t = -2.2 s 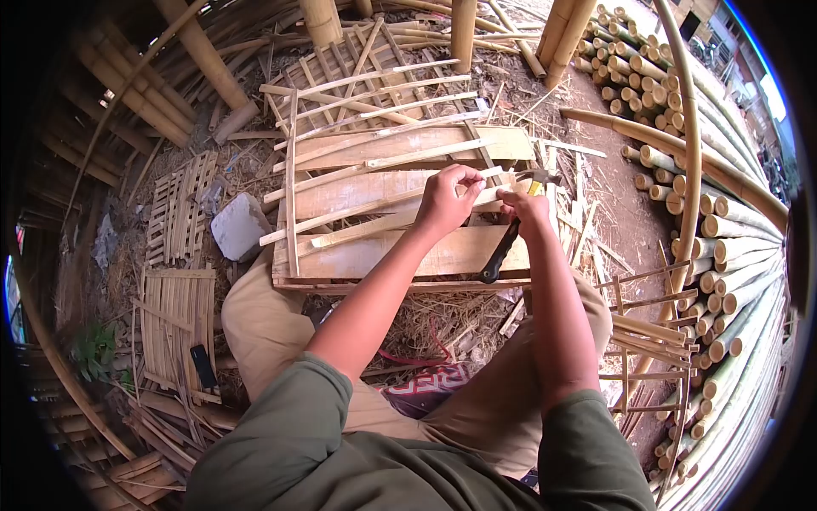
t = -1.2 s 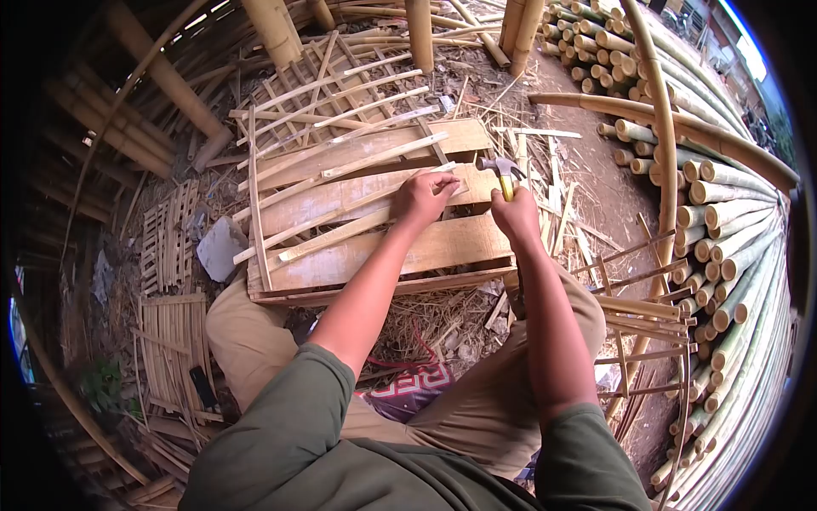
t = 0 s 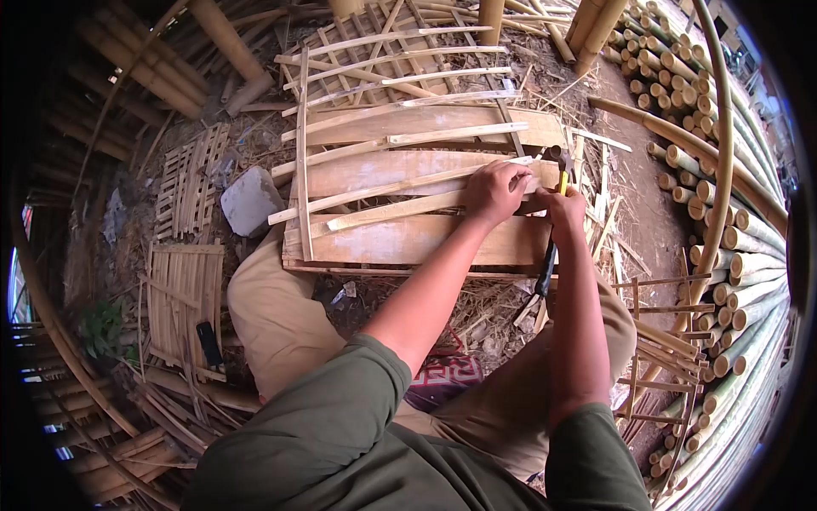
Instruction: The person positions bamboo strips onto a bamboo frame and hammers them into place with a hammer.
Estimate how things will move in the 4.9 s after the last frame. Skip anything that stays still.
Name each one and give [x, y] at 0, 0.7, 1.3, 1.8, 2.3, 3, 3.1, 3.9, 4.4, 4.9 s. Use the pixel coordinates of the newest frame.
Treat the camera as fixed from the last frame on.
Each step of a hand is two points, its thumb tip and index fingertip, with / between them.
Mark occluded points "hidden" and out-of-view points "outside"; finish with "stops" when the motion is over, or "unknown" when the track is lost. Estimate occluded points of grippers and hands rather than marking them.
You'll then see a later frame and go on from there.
flat bamboo strip: [415, 206] [415, 208] [415, 206] [413, 206] [414, 206] [414, 206] [415, 205] [415, 206] [431, 199] [427, 200]
left hand: [529, 178]/[526, 175] [535, 186]/[533, 182] [537, 186]/[532, 182] [536, 186]/[532, 182] [536, 186]/[531, 183] [525, 176]/[525, 172] [504, 162]/[504, 155] [457, 138]/[460, 134] [438, 139]/[442, 137] [433, 142]/[436, 140]

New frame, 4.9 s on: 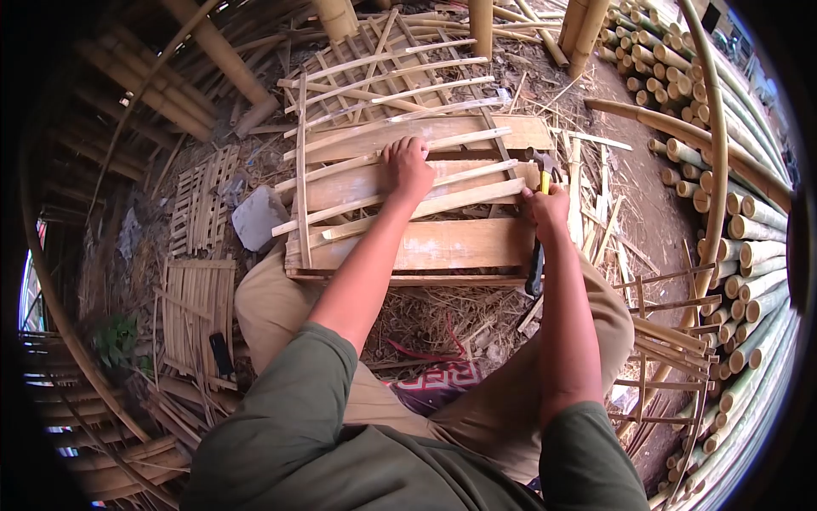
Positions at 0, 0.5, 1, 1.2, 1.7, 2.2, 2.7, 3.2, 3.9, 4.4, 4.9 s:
left hand: [420, 153]/[423, 151] [299, 191]/[298, 188] [319, 200]/[318, 196] [319, 200]/[318, 196] [269, 196]/[273, 197] [288, 222]/[292, 225] [288, 224]/[292, 227] [282, 214]/[287, 217] stops
right hand: [523, 189]/[530, 187] [524, 188]/[531, 188] [523, 182]/[530, 189] [524, 179]/[530, 187] [523, 179]/[528, 186] [525, 177]/[532, 185] [530, 178]/[528, 183] [540, 179]/[543, 180] stops

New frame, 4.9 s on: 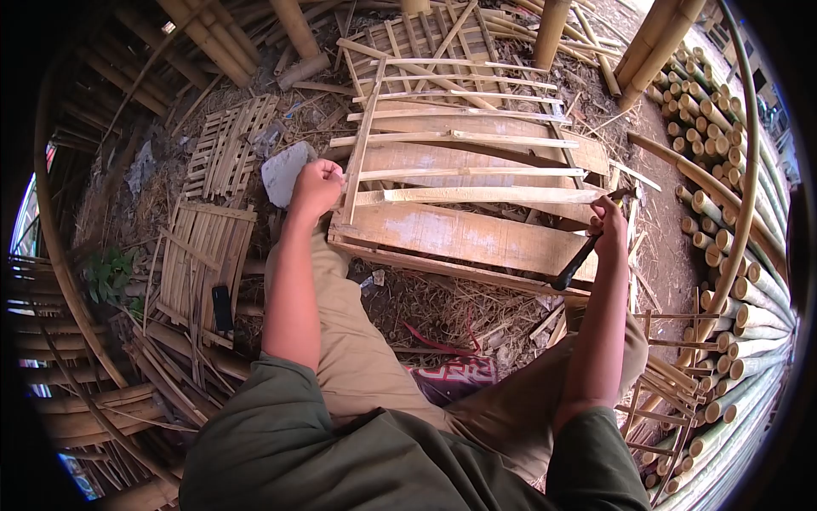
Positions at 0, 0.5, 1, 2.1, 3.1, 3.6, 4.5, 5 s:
claw hammer with yellow and black handle: [594, 238] [592, 239] [587, 238] [585, 237] [584, 238] [578, 238] [598, 244] [615, 250]
bamboo lattice frame: [458, 119] [459, 117] [458, 117] [455, 117] [458, 116] [459, 116] [491, 113] [492, 99]
flat bamboo strip: [474, 194] [472, 193] [463, 194] [460, 191] [457, 191] [461, 200] [500, 203] [511, 205]
left hand: [339, 171]/[340, 175] [340, 171]/[340, 174] [334, 172]/[334, 176] [320, 169]/[322, 170] [318, 173]/[319, 171] [319, 174]/[318, 173] [490, 163]/[485, 162] [499, 143]/[496, 140]
right hand: [596, 200]/[597, 202] [596, 198]/[598, 203] [588, 198]/[588, 200] [585, 197]/[588, 200] [582, 198]/[585, 201] [580, 205]/[587, 206] [599, 212]/[602, 210] [625, 207]/[623, 210]

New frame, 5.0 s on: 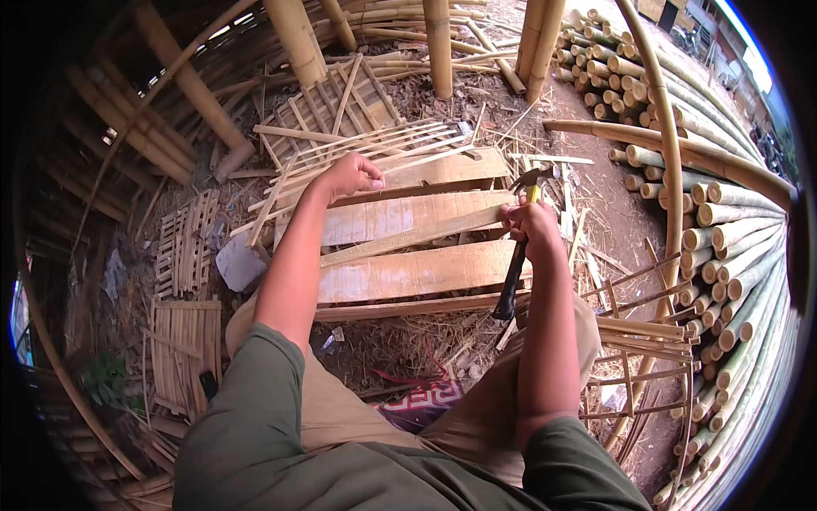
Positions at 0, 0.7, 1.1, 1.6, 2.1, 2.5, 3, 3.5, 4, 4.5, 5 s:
claw hammer with yellow and black handle: [522, 241] [556, 242] [583, 252] [547, 248] [540, 249] [536, 257] [517, 243] [520, 244] [525, 242] [512, 248] [508, 249]
bamboo lattice frame: [364, 151] [390, 150] [404, 185] [408, 188] [408, 187] [412, 183] [403, 191] [393, 187] [373, 187] [370, 189] [366, 190]
flat bamboo strip: [406, 238] [419, 245] [458, 281] [488, 299] [487, 300] [484, 303] [474, 297] [470, 294] [437, 307] [366, 264] [383, 268]
left hand: [381, 187]/[379, 185] [388, 184]/[396, 173] [405, 268]/[411, 263] [318, 232]/[316, 228] [325, 241]/[322, 239] [310, 230]/[311, 229] [315, 238]/[317, 239] [297, 234]/[298, 233] [293, 248]/[293, 250] [269, 251]/[274, 251] [269, 277]/[273, 278]
right hand: [517, 198]/[518, 201] [539, 219]/[555, 196] [572, 222]/[589, 208] [517, 228]/[530, 225] [519, 225]/[525, 231] [512, 226]/[520, 237] [491, 217]/[499, 219] [495, 208]/[501, 213] [521, 192]/[519, 202] [517, 211]/[515, 217] [507, 217]/[506, 224]

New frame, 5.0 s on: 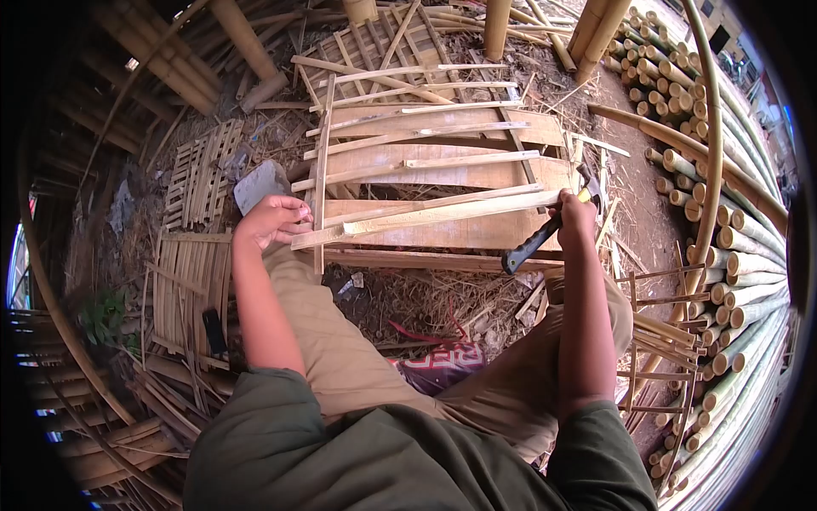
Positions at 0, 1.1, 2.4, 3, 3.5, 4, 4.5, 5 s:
claw hammer with yellow and black handle: [558, 220] [556, 235] [597, 227] [604, 236] [632, 243] [650, 232] [668, 238] [609, 230]
flat bamboo strip: [428, 216] [422, 225] [435, 225] [437, 228] [433, 228] [431, 228] [441, 229] [446, 226]
left hand: [304, 210]/[308, 213] [310, 224]/[308, 224] [541, 200]/[539, 196] [539, 209]/[538, 204] stops
right hand: [563, 188]/[560, 194] [537, 203]/[543, 213] [592, 185]/[590, 208] [604, 185]/[601, 200] [650, 199]/[642, 197] [669, 195]/[661, 181] [690, 212]/[683, 193] [589, 232]/[598, 241]

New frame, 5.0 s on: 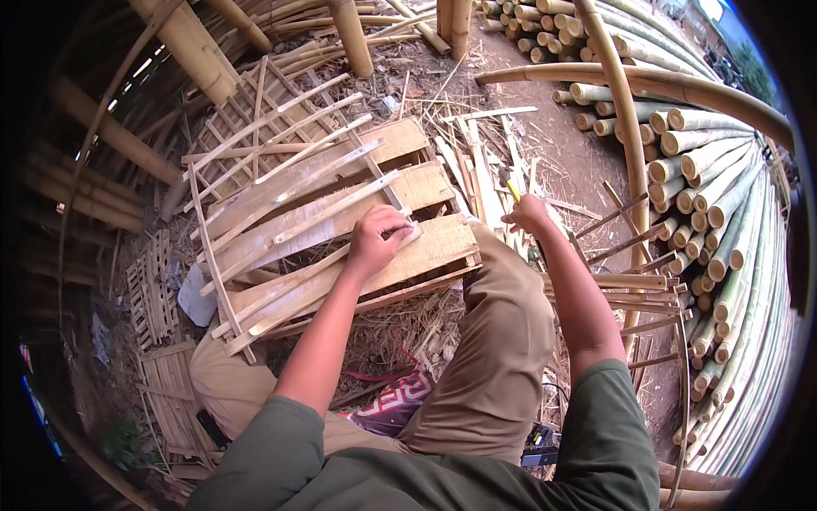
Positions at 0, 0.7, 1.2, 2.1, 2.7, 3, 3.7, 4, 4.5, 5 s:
claw hammer with yellow and black handle: [521, 204] [527, 203] [516, 188] [489, 145] [460, 204] [462, 223] [451, 251] stops
right hand: [498, 218]/[514, 222] [519, 216]/[525, 217] [501, 202]/[507, 200] [462, 145]/[472, 140] [457, 209]/[462, 210] [449, 226]/[460, 229] [445, 255]/[460, 261] stops

